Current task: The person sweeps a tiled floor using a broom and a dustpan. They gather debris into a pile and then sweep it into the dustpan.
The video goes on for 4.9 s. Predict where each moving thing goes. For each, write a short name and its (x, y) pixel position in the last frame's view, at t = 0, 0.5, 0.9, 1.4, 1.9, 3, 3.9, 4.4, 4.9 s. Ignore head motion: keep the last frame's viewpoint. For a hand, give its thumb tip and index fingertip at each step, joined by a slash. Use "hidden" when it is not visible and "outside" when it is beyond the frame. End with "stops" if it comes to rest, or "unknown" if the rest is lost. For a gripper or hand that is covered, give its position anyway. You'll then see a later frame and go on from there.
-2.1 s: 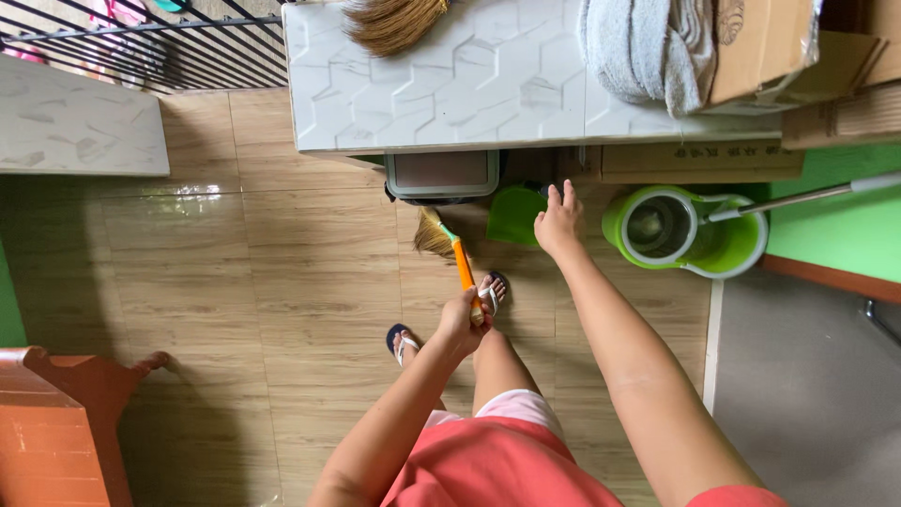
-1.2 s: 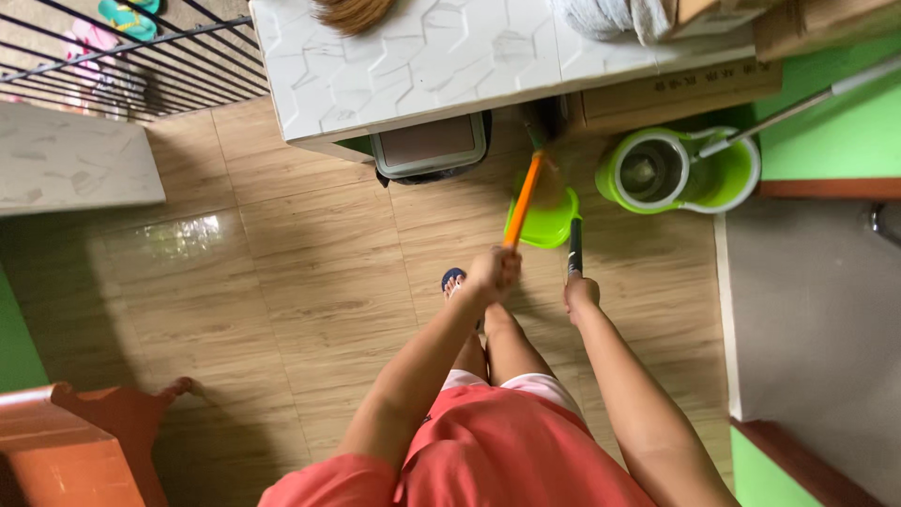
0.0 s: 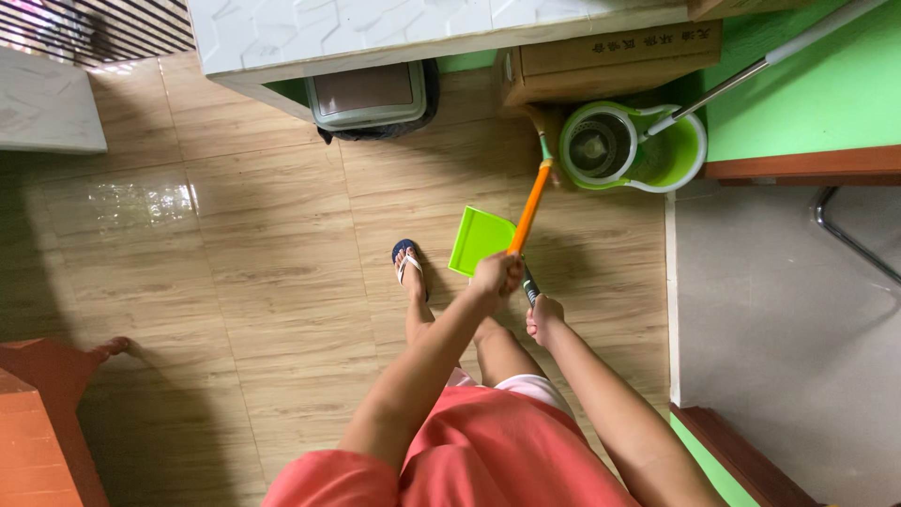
straw broom with orange handle: (543, 170) (493, 156) (465, 145) (452, 147) (375, 209) (447, 280) (331, 297) (334, 340) (387, 371)
green dustpan with dark handle: (484, 242) (475, 252) (456, 226) (449, 222) (452, 253) (391, 330) (401, 312) (410, 275) (388, 298)
left hand: (513, 255)/(513, 259) (499, 265)/(497, 256) (487, 248)/(483, 242) (482, 250)/(479, 244) (415, 266)/(413, 262) (414, 365)/(419, 349) (306, 370)/(312, 357) (349, 433)/(346, 424) (380, 403)/(382, 400)
right hand: (539, 295)/(534, 302) (532, 285)/(524, 297) (517, 278)/(511, 288) (513, 267)/(505, 277) (515, 276)/(511, 289) (448, 371)/(441, 377) (455, 353)/(444, 368) (433, 364)/(426, 365) (416, 391)/(417, 384)

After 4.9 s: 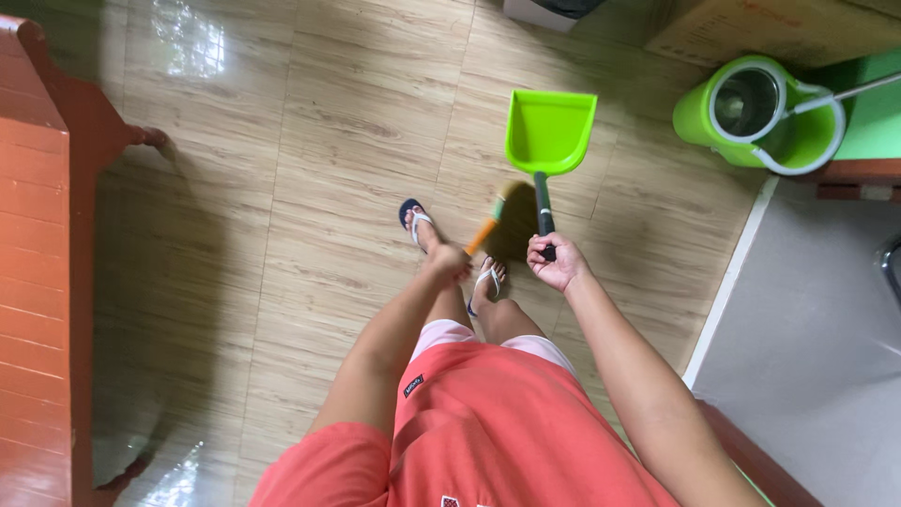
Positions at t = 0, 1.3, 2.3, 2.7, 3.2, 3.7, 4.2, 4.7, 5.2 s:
straw broom with orange handle: (491, 225) (179, 77) (56, 40) (58, 26) outside outside outside outside outside
green dustpan with dark handle: (549, 132) (263, 32) outside outside outside outside outside outside outside
left hand: (472, 255)/(473, 255) (224, 220)/(216, 208) (143, 124)/(139, 125) (96, 84)/(104, 81) (27, 3)/(44, 26) outside outside outside outside
right hand: (541, 238)/(540, 235) (327, 94)/(321, 104) outside outside outside outside outside outside outside

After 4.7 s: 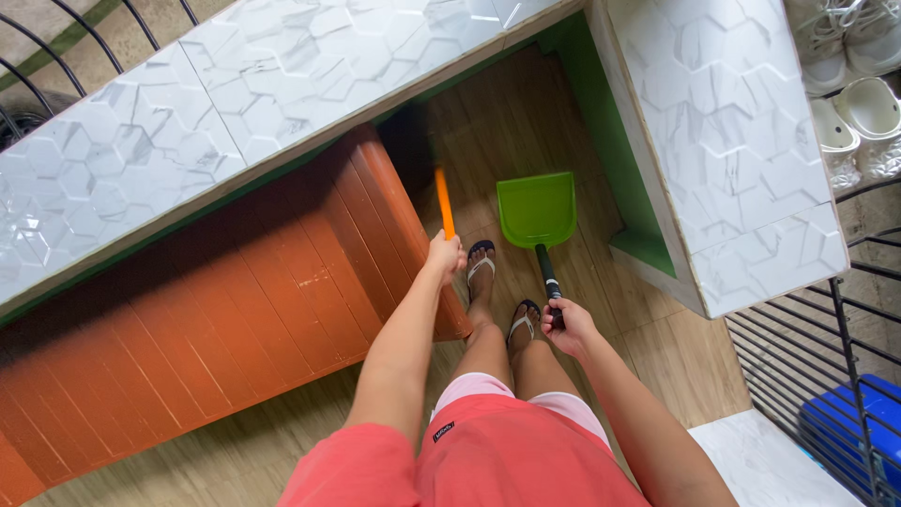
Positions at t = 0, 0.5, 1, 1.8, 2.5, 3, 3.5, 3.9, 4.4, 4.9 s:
straw broom with orange handle: (441, 177) (479, 140) (529, 126) (546, 187) (530, 242) (559, 309) (581, 315) (592, 315) (548, 333) (582, 383)
green dustpan with dark handle: (536, 211) (548, 211) (569, 241) (577, 282) (598, 341) (589, 367) (569, 379) (565, 401) (568, 395) (571, 421)
left hand: (459, 236)/(457, 231) (474, 238)/(464, 218) (510, 234)/(500, 209) (511, 271)/(504, 246) (485, 331)/(478, 303) (477, 384)/(479, 361) (510, 339)/(518, 329) (496, 347)/(516, 334) (449, 411)/(456, 381) (514, 409)/(519, 401)
right hand: (553, 298)/(551, 304) (559, 304)/(558, 308) (567, 322)/(565, 326) (573, 360)/(571, 364) (587, 410)/(584, 413) (558, 429)/(556, 432) (531, 448)/(525, 448) (525, 455)/(521, 456) (531, 460)/(527, 460) (532, 476)/(529, 478)

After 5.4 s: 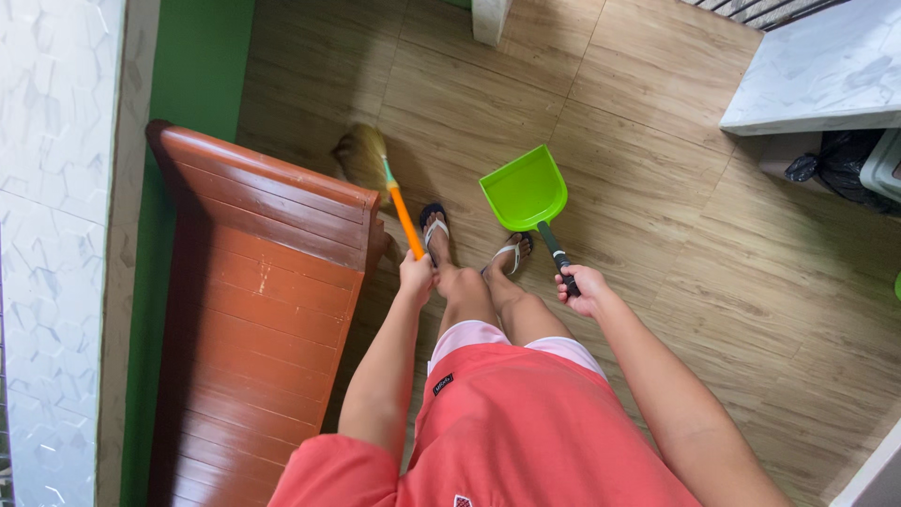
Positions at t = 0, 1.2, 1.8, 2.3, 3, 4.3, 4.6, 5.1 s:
straw broom with orange handle: (394, 193) (598, 128) (548, 212) (646, 236) (717, 213) (832, 125) outside outside
green dustpan with dark handle: (524, 190) (685, 197) (719, 273) (722, 307) (799, 319) (829, 232) (843, 230) (848, 223)
left hand: (429, 256)/(427, 251) (523, 229)/(526, 215) (502, 219)/(500, 219) (538, 254)/(545, 237) (631, 273)/(634, 256) (794, 205)/(792, 200) (828, 216)/(817, 229) (842, 242)/(837, 238)
right hand: (564, 269)/(561, 274) (612, 281)/(603, 276) (590, 316)/(583, 313) (610, 328)/(603, 323) (686, 360)/(675, 356) (777, 290)/(767, 289) (809, 299)/(796, 299) (829, 303)/(822, 307)

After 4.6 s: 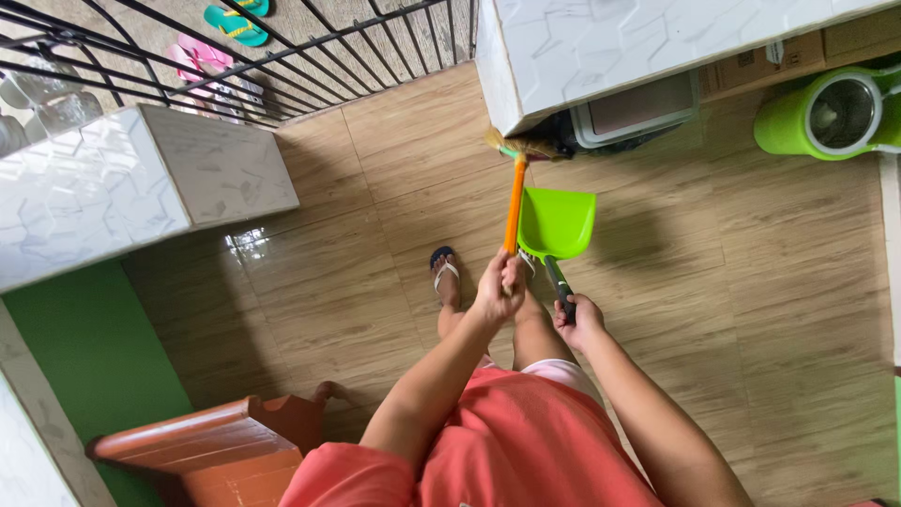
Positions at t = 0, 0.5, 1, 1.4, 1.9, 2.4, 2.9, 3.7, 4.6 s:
straw broom with orange handle: (520, 168) (545, 167) (498, 158) (453, 145) (338, 177) (246, 185) (275, 200) (308, 294) (319, 223)
green dustpan with dark handle: (556, 224) (560, 213) (521, 216) (491, 200) (426, 194) (392, 186) (396, 193) (419, 202) (448, 207)
left hand: (506, 246)/(507, 259) (540, 249)/(536, 248) (502, 262)/(493, 240) (469, 243)/(465, 222) (360, 239)/(359, 235) (297, 265)/(284, 249) (328, 303)/(314, 286) (396, 335)/(373, 337) (395, 287)/(373, 278)
right hand: (568, 294)/(561, 299) (591, 284)/(590, 289) (568, 280)/(567, 288) (532, 268)/(531, 273) (473, 252)/(471, 257) (457, 220)/(453, 229) (456, 210)/(454, 219) (481, 176)/(480, 178) (507, 190)/(500, 195)

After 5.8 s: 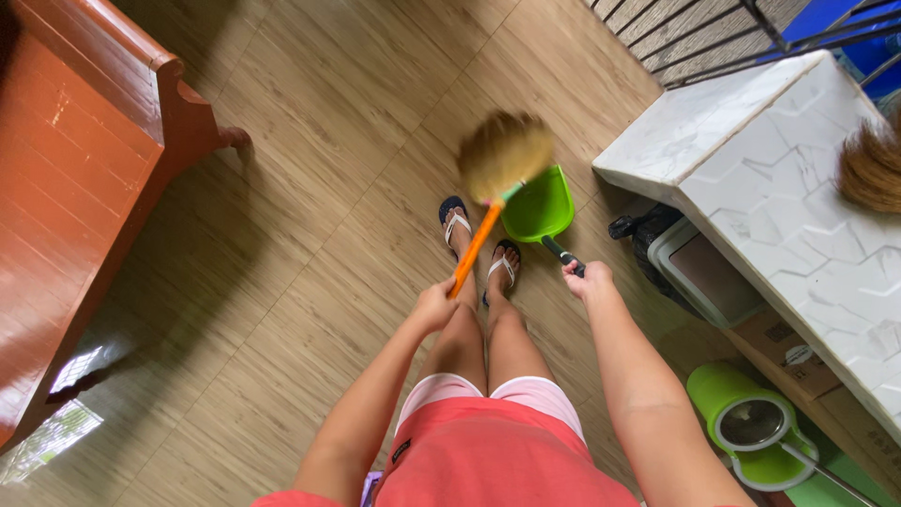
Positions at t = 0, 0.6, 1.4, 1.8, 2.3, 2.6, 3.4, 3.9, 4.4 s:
straw broom with orange handle: (494, 210) (518, 116) (493, 272) (499, 294) (525, 299) (528, 287) (544, 366) (469, 482) (477, 431)
green dustpan with dark handle: (538, 207) (537, 242) (533, 288) (532, 312) (533, 321) (516, 350) (494, 409) (490, 424) (486, 432)
left hand: (457, 299)/(454, 273) (455, 224)/(463, 196) (406, 368)/(408, 333) (455, 368)/(454, 342) (439, 376)/(447, 346) (470, 337)/(475, 324) (455, 399)/(468, 385) (372, 503)/(389, 479) (414, 449)/(425, 434)
right hand: (582, 265)/(570, 262) (572, 315)/(563, 310) (568, 363)/(559, 358) (562, 380)/(553, 374) (550, 399)/(543, 391) (524, 425)/(516, 416) (500, 475)/(494, 465) (489, 482)/(484, 472) (485, 490)/(477, 481)

